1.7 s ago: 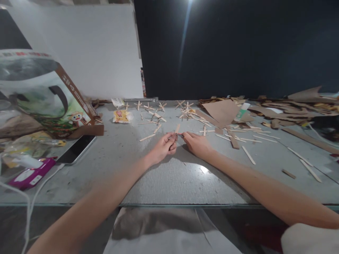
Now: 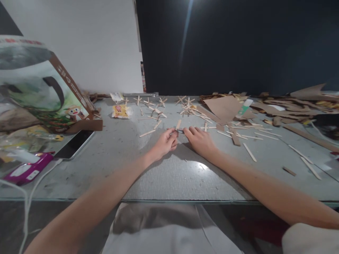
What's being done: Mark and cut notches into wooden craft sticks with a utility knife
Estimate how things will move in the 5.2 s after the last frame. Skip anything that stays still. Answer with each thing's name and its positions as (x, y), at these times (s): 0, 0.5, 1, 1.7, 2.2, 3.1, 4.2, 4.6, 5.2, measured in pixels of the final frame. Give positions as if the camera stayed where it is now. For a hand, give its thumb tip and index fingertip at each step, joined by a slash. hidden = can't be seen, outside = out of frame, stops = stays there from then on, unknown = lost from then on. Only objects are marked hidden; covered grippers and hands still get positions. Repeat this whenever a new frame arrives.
wooden craft stick: (177, 127) (177, 128) (182, 134) (182, 126) (184, 133) (183, 132) (180, 124) (179, 124) (180, 127)
yellow and black utility knife: (184, 131) (187, 128) (192, 128) (198, 126) (198, 126) (198, 126) (188, 132) stops
left hand: (181, 131)/(177, 137) (181, 132)/(178, 139) (186, 135)/(183, 140) (185, 131)/(181, 138) (185, 137)/(180, 143) (181, 136)/(183, 143) (181, 127)/(178, 136) (180, 127)/(178, 137) (182, 131)/(179, 139)
right hand: (189, 135)/(185, 135) (191, 131)/(188, 131) (180, 132)/(185, 137) (188, 125)/(189, 132) (186, 127)/(189, 131) (187, 126)/(189, 130) (187, 134)/(185, 137) stops

